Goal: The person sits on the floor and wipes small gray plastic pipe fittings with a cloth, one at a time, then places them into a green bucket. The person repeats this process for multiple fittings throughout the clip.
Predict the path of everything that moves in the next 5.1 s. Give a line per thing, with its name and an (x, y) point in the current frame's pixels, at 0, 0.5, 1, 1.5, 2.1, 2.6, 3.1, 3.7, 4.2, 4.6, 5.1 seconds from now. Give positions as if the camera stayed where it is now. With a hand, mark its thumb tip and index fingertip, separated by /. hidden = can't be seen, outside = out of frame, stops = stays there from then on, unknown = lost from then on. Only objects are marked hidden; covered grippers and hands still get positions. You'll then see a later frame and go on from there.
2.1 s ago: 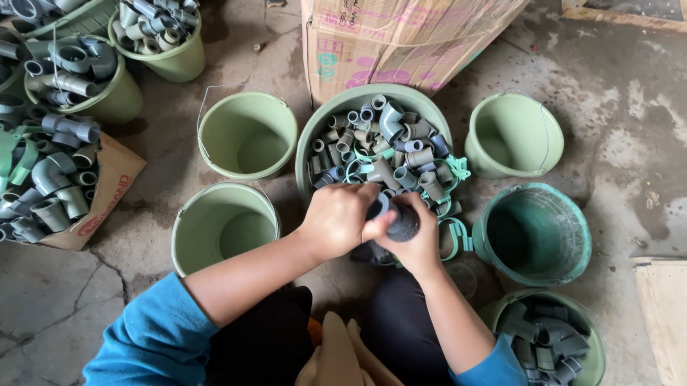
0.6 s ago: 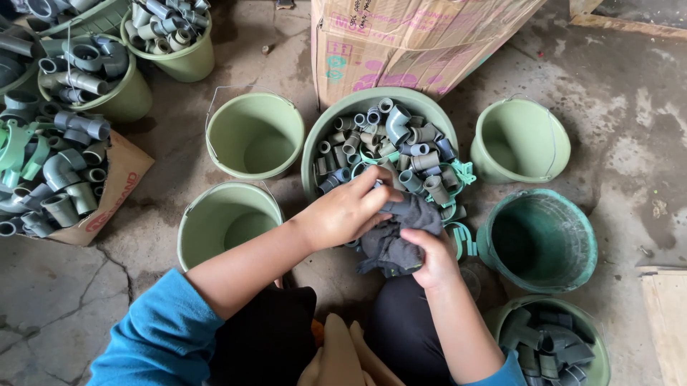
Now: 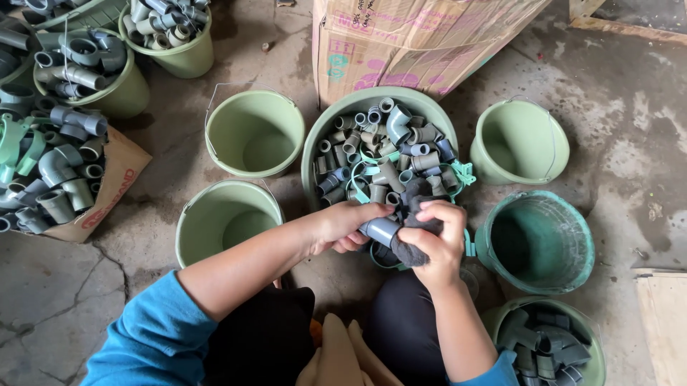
dark gray cloth with lime patch: (414, 231) (396, 233) (410, 244) (415, 212) (417, 237) (384, 252) (403, 245) (393, 250) (423, 230) (414, 234) (449, 227)
small gray pipe fitting: (380, 229) (376, 210) (360, 201) (396, 207) (373, 212) (396, 212) (363, 251) (369, 229) (369, 202) (380, 211) (404, 221)
left hand: (393, 206)/(371, 232) (381, 189)/(364, 204) (385, 214)/(375, 180) (387, 218)/(388, 197) (381, 240)/(392, 200) (395, 209)/(405, 201) (383, 236)/(372, 263) (380, 233)/(373, 231) (376, 192)/(376, 192) (372, 188)/(386, 200) (406, 239)/(406, 200)
right hand: (393, 222)/(396, 235) (388, 220)/(391, 210) (435, 217)/(411, 201) (377, 227)/(411, 186) (428, 225)/(425, 212) (411, 214)/(396, 213) (376, 243)/(383, 250) (383, 240)/(386, 234) (431, 217)/(440, 205) (400, 232)/(409, 220) (441, 210)/(450, 216)

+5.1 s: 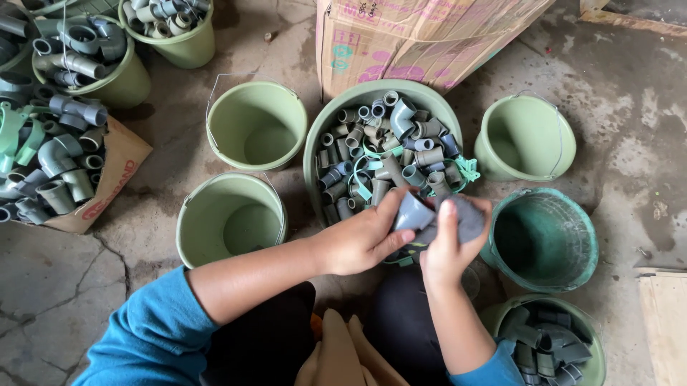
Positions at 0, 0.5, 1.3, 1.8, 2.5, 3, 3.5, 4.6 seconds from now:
dark gray cloth with lime patch: (456, 222) (447, 230) (457, 224) (442, 233) (458, 237) (424, 226) (432, 214) (407, 223)
small gray pipe fitting: (411, 216) (409, 217) (410, 231) (405, 211) (404, 219) (385, 205) (410, 213) (456, 205)
left hand: (414, 234)/(413, 194) (408, 233)/(414, 198) (406, 233)/(421, 235) (409, 231)/(400, 208) (405, 219)/(412, 217) (380, 203)/(396, 196) (411, 236)/(416, 196) (408, 237)/(422, 191)
right hand: (448, 205)/(457, 211) (437, 215)/(454, 219) (443, 210)/(452, 214) (426, 212)/(437, 213) (442, 219)/(460, 222) (443, 194)/(439, 194) (457, 217)/(433, 174) (454, 218)/(438, 191)

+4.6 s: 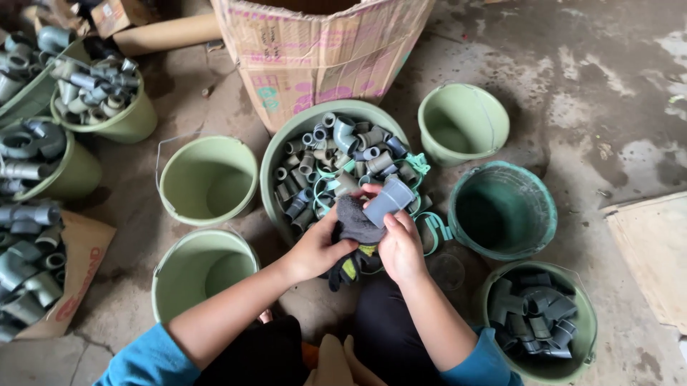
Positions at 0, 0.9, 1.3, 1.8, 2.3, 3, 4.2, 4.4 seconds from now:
dark gray cloth with lime patch: (354, 231) (555, 312) (546, 311) (536, 308) (483, 236) (359, 218) (365, 233) (361, 226)
small gray pipe fitting: (389, 202) (584, 328) (569, 335) (587, 335) hidden hidden hidden hidden
small gray pipe fitting: hidden hidden hidden hidden hidden hidden (314, 199) (321, 215)
left hand: (359, 243)/(360, 197) (608, 321)/(570, 282) (593, 316)/(540, 277) (570, 299)/(525, 271) (495, 226)/(470, 212) (293, 192)/(290, 195) (324, 207)/(314, 195) (324, 218)/(309, 186)
right hand: (388, 214)/(372, 194) (569, 329)/(581, 324) (558, 333)/(574, 336) (570, 333)/(596, 332) (498, 223)/(477, 218) (362, 194)/(351, 203) (373, 203)/(357, 209) (388, 203)/(358, 205)

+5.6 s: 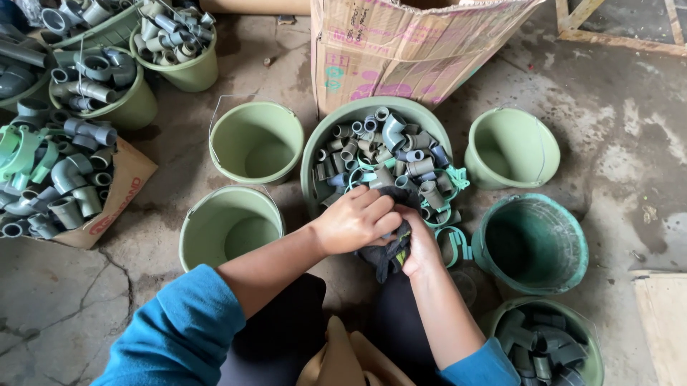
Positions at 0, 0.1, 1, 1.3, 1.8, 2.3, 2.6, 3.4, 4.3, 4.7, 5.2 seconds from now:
dark gray cloth with lime patch: (391, 238) (393, 235) (399, 221) (400, 245) (405, 266) (383, 212) (418, 200) (396, 224) (387, 204) (396, 266) (389, 227)
small gray pipe fitting: (386, 212) (387, 213) (383, 214) (395, 224) (391, 240) (365, 205) (360, 196) (386, 189) (371, 202) (374, 239) (375, 190)
left hand: (400, 235)/(387, 220) (397, 239)/(387, 219) (384, 207)/(379, 209) (397, 244)/(389, 223) (385, 255)/(390, 241) (367, 183)/(368, 206) (339, 175)/(351, 195) (365, 178)/(368, 181) (385, 217)/(372, 192) (377, 249)/(392, 224) (359, 193)/(367, 194)
right hand: (395, 204)/(392, 207) (396, 203)/(395, 205) (408, 202)/(408, 211) (420, 190)/(396, 202) (401, 268)/(375, 229) (376, 215)/(389, 197) (387, 205)/(430, 174) (413, 169)/(385, 170) (371, 212)/(384, 185) (381, 264)/(390, 239) (392, 201)/(393, 190)

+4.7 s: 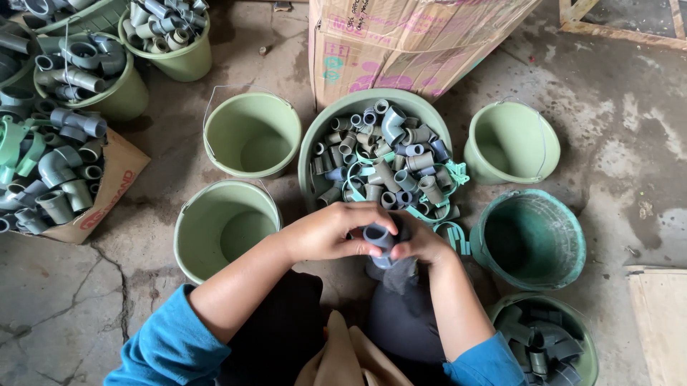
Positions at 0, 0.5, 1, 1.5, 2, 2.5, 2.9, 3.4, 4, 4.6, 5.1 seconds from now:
dark gray cloth with lime patch: (399, 268) (392, 227) (400, 225) (416, 224) (384, 224) (397, 234) (379, 246) (404, 236) (397, 241) (384, 267) (382, 251)
small gray pipe fitting: (379, 242) (380, 191) (376, 211) (359, 214) (359, 200) (361, 195) (383, 201) (375, 235) (372, 224) (402, 239) (385, 198)
left hand: (382, 253)/(398, 227) (363, 194)/(371, 195) (366, 187)/(371, 192) (354, 188)/(355, 213) (361, 180)/(347, 186) (363, 201)/(374, 174) (386, 207)/(377, 205) (382, 216)/(372, 233) (384, 220)/(382, 212) (405, 258)/(413, 222) (386, 207)/(396, 185)
right hand: (385, 266)/(393, 240) (396, 201)/(397, 189) (373, 231)/(389, 219) (392, 229)/(406, 218) (365, 223)/(375, 211) (395, 219)/(394, 208) (394, 208)/(393, 204) (385, 235)/(386, 233) (386, 233)/(389, 231) (425, 203)/(386, 190) (424, 211)/(375, 211)

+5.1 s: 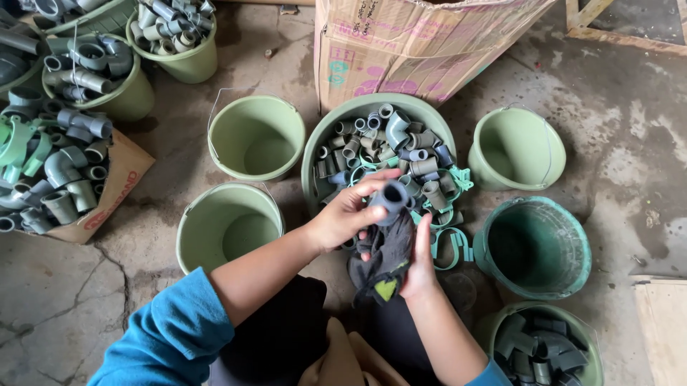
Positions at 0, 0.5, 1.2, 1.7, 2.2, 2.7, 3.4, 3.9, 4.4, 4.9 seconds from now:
dark gray cloth with lime patch: (384, 255) (392, 245) (408, 237) (498, 287) (549, 352) (562, 350) (525, 263) (390, 219) (375, 213) (377, 213)
small gray pipe fitting: (389, 202) (368, 182) (413, 218) (542, 287) (582, 381) (560, 374) hidden hidden hidden hidden
left hand: (390, 210)/(400, 189) (363, 173)/(380, 171) (420, 278)/(420, 183) (498, 296)/(525, 265) (580, 343)/(563, 324) (595, 346)/(567, 327) (536, 264)/(524, 234) (354, 174)/(346, 169) (328, 180)/(329, 177) (334, 178)/(336, 172)
right hand: (428, 216)/(378, 215) (390, 222)/(394, 216) (426, 220)/(427, 198) (558, 306)/(562, 272) (582, 383)/(591, 374) (546, 370)/(572, 376) (519, 278)/(545, 257) (398, 211)/(392, 203) (387, 206)/(365, 204) (390, 207)/(368, 203)

